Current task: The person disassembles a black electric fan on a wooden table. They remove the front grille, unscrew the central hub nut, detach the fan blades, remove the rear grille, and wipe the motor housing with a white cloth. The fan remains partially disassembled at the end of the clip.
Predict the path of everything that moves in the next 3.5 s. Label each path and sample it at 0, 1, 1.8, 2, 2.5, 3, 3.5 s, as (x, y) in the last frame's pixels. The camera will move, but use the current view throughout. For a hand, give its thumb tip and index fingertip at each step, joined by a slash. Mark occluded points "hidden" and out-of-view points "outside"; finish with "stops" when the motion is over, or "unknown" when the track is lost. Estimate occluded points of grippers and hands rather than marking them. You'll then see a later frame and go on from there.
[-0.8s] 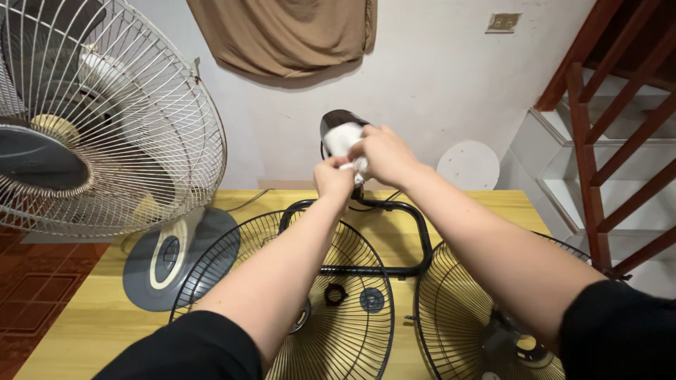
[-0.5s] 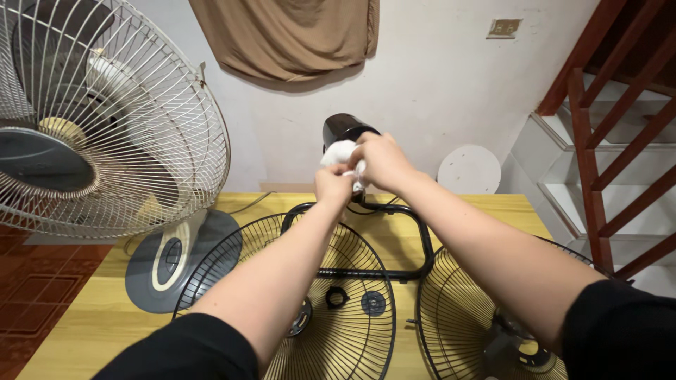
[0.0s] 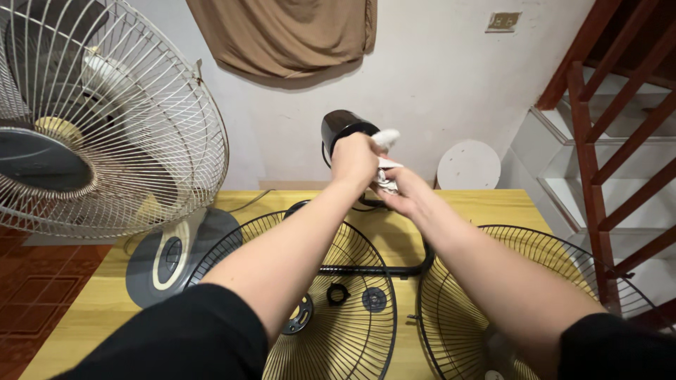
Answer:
white cloth: (386, 158) (351, 165) (371, 156) (360, 153) (369, 149) (377, 156) (352, 158)
left hand: (376, 151)/(379, 148) (366, 179)/(368, 171) (364, 163)/(362, 160) (366, 167)/(362, 167) (365, 167)/(362, 165) (370, 162)/(363, 160) (362, 180)/(367, 174)
right hand: (383, 173)/(377, 157) (366, 182)/(356, 177) (379, 172)/(376, 159) (368, 165)/(366, 160) (376, 166)/(371, 159) (377, 163)/(378, 155) (361, 175)/(360, 172)

